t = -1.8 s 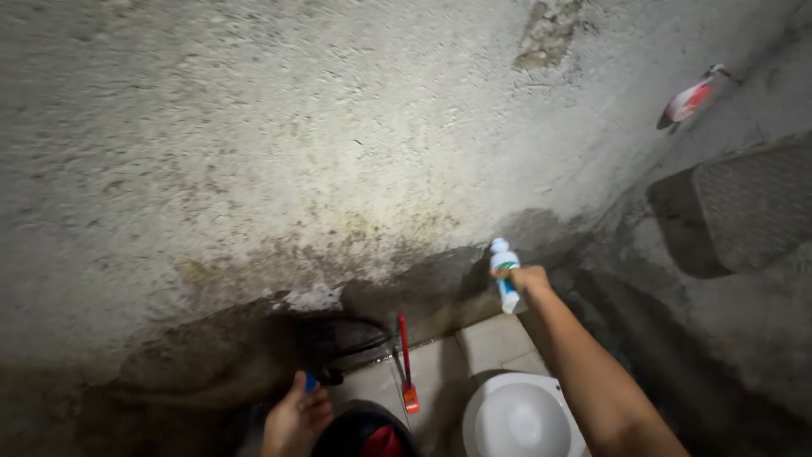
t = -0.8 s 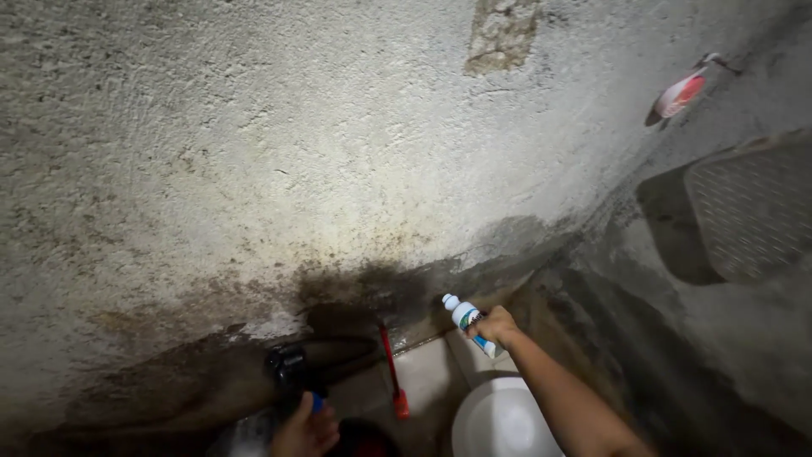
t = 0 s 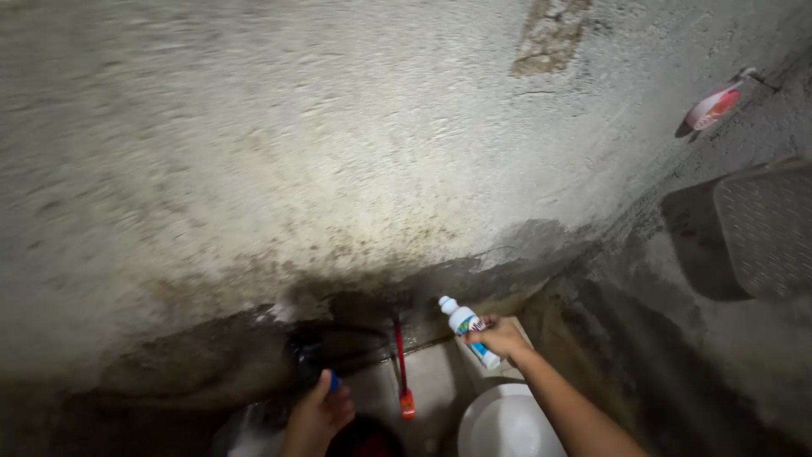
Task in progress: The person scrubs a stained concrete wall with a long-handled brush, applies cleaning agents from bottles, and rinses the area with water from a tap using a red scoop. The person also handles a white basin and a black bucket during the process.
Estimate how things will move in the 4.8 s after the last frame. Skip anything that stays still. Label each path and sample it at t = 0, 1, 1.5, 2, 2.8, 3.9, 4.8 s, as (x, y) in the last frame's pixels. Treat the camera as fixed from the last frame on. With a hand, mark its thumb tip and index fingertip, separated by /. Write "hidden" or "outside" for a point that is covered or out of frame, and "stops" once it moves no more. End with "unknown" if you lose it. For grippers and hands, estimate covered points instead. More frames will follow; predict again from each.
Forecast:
white bleach bottle: (469, 333) (221, 346) (127, 364) (210, 348) (468, 302) (508, 370) (579, 398)
blue bottle cap: (334, 381) outside outside outside (311, 400) (348, 395) (345, 423)
left hand: (323, 373)/(335, 388) outside outside outside (307, 385)/(317, 403) (354, 386)/(351, 394) (342, 422)/(346, 424)
right hand: (466, 334)/(477, 324) (209, 339)/(220, 339) (109, 369)/(134, 360) (194, 353)/(222, 345) (462, 309)/(484, 299) (506, 377)/(509, 362) (560, 410)/(586, 391)

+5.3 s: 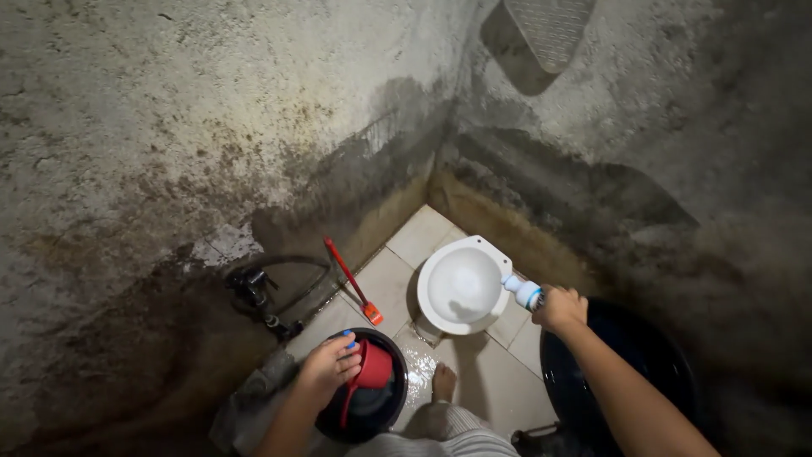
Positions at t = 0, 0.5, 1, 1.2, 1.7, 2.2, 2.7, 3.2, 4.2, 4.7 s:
white bleach bottle: (529, 294) (522, 266) (500, 228) (497, 245) (531, 256) (508, 233) (548, 244) (512, 263) (559, 314) (777, 319)
blue bottle cap: (349, 340) (355, 318) (356, 303) (361, 302) (371, 297) (383, 284) (414, 269) (481, 231) (582, 261) outside
left hand: (347, 334)/(351, 338) (354, 315)/(356, 321) (354, 300)/(356, 307) (359, 299)/(361, 306) (367, 296)/(370, 305) (378, 283)/(380, 292) (412, 267)/(410, 272) (478, 223)/(478, 229) (583, 274)/(597, 267) outside
right hand: (536, 320)/(542, 290) (539, 278)/(536, 265) (508, 251)/(512, 224) (507, 266)/(509, 239) (542, 276)/(543, 254) (516, 251)/(518, 231) (547, 261)/(563, 252) (507, 281)/(520, 251) (548, 324)/(573, 298) (756, 334)/(796, 305)

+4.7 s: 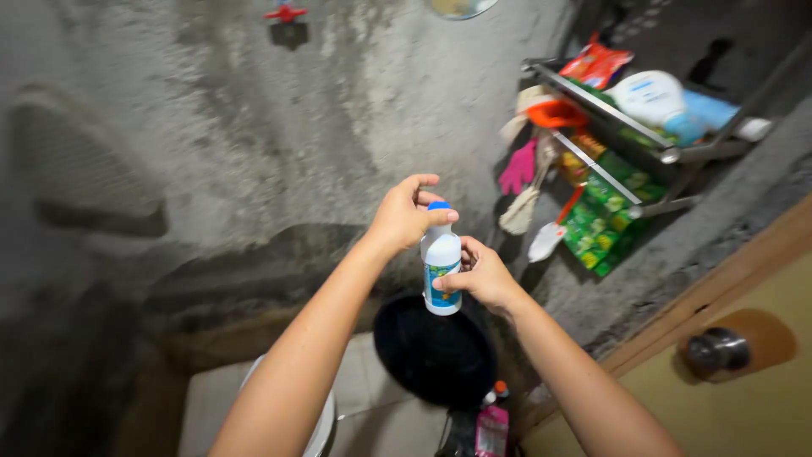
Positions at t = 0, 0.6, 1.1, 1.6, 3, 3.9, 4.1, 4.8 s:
white bleach bottle: (441, 264) (560, 57) (605, 32) stops
blue bottle cap: (438, 208) (612, 6) outside outside stops
orange and blue detergent packet: (596, 63) (596, 63) (596, 63) outside outside outside outside outside
left hand: (450, 221)/(436, 185) (487, 108)/(487, 91) (512, 73)/(516, 59) (512, 81)/(512, 75) outside outside outside outside
right hand: (439, 288)/(439, 250) (533, 54)/(570, 28) (571, 24)/(615, 5) (618, 3)/outside outside outside outside outside

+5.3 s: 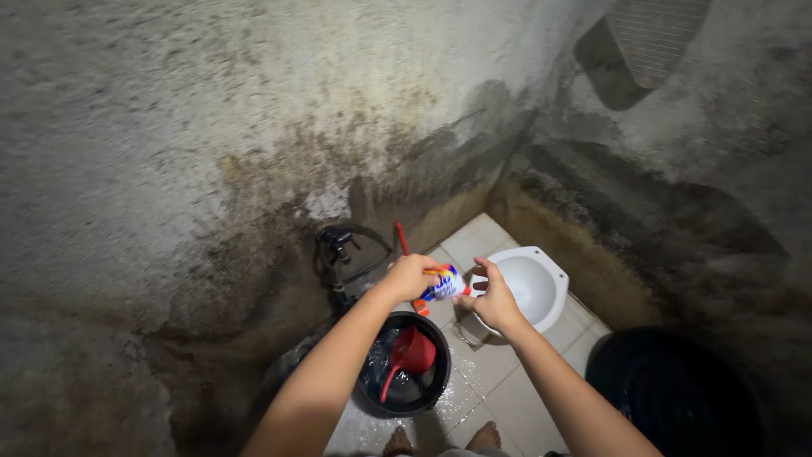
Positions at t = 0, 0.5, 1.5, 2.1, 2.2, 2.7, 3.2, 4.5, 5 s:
orange and blue detergent packet: (445, 283) (704, 305) hidden hidden hidden hidden hidden hidden hidden
red plastic scoop: (412, 352) (412, 352) (412, 352) (412, 352) (412, 352) (412, 352) (412, 352) (388, 338) (385, 308)
black tap handle: (335, 239) (335, 239) (335, 239) (335, 239) (335, 239) (335, 239) (298, 244) hidden hidden
left hand: (438, 281)/(440, 267) (702, 300)/(723, 255) outside outside (795, 251)/(798, 248) (376, 301)/(379, 296) (319, 287)/(320, 279) (362, 283)/(366, 285) (349, 281)/(354, 279)
right hand: (454, 301)/(472, 263) (706, 336)/(705, 332) outside outside (771, 247)/(770, 237) (412, 337)/(413, 343) (312, 253)/(307, 227) (373, 351)/(379, 355) (407, 328)/(408, 320)

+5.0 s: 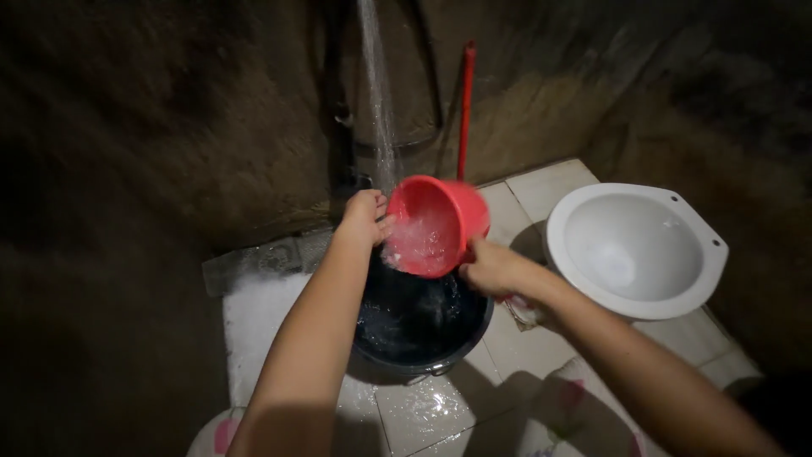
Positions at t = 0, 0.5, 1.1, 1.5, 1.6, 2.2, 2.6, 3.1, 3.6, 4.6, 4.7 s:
red plastic scoop: (435, 226) (458, 217) (418, 298) (484, 170) (483, 153) (415, 294) (440, 251) (463, 156) (383, 323) stops
left hand: (380, 191)/(388, 195) (400, 201)/(403, 203) (374, 226)/(377, 227) (429, 213)/(437, 216) (428, 210)/(435, 213) (382, 218)/(381, 222) (394, 226)/(401, 228) (398, 227)/(405, 230) (388, 158)/(392, 162) (377, 141)/(385, 138) (368, 137)/(376, 137)
right hand: (465, 270)/(468, 260) (473, 279)/(484, 262) (438, 316)/(440, 322) (512, 247)/(517, 230) (514, 239)/(517, 224) (411, 325)/(416, 325) (484, 290)/(481, 278) (505, 248)/(507, 240) (425, 178)/(423, 175) (399, 107)/(384, 109) (402, 105)/(387, 108)

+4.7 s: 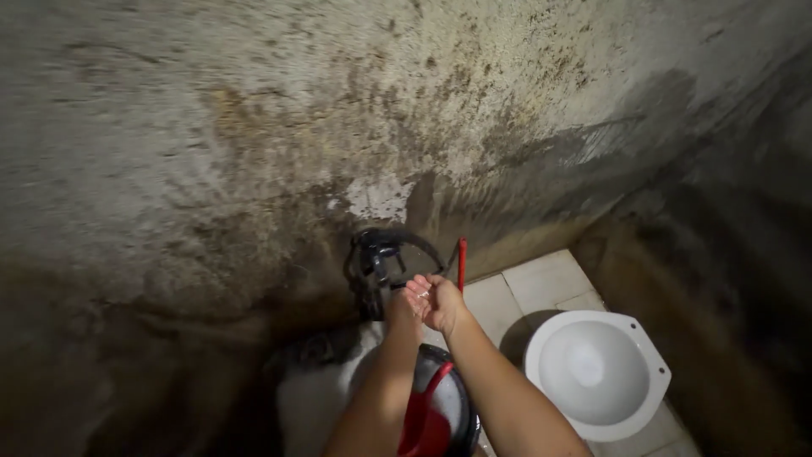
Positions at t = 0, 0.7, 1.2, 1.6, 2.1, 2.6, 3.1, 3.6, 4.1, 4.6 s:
long-handled red brush: (461, 273) (439, 310) (405, 318) (482, 333) (595, 320) (599, 276) (569, 276) (526, 286) (486, 327) (518, 332)
black tap handle: (376, 242) (376, 242) (377, 229) (393, 247) (404, 283) stops
left hand: (408, 293)/(413, 292) (357, 318)/(363, 313) (402, 255)/(395, 280) (409, 276)/(398, 288) (398, 331)/(397, 340) (378, 368)/(383, 367) (368, 371)/(374, 370) (364, 385)/(373, 385) (360, 399)/(370, 402) (357, 387)/(367, 388)
right hand: (432, 279)/(422, 281) (436, 289)/(427, 293) (398, 319)/(394, 319) (484, 342)/(480, 347) (605, 358)/(589, 377) (567, 292)/(561, 329) (547, 289)/(555, 321) (511, 297)/(533, 323) (464, 328)/(493, 342) (562, 324)/(626, 357)

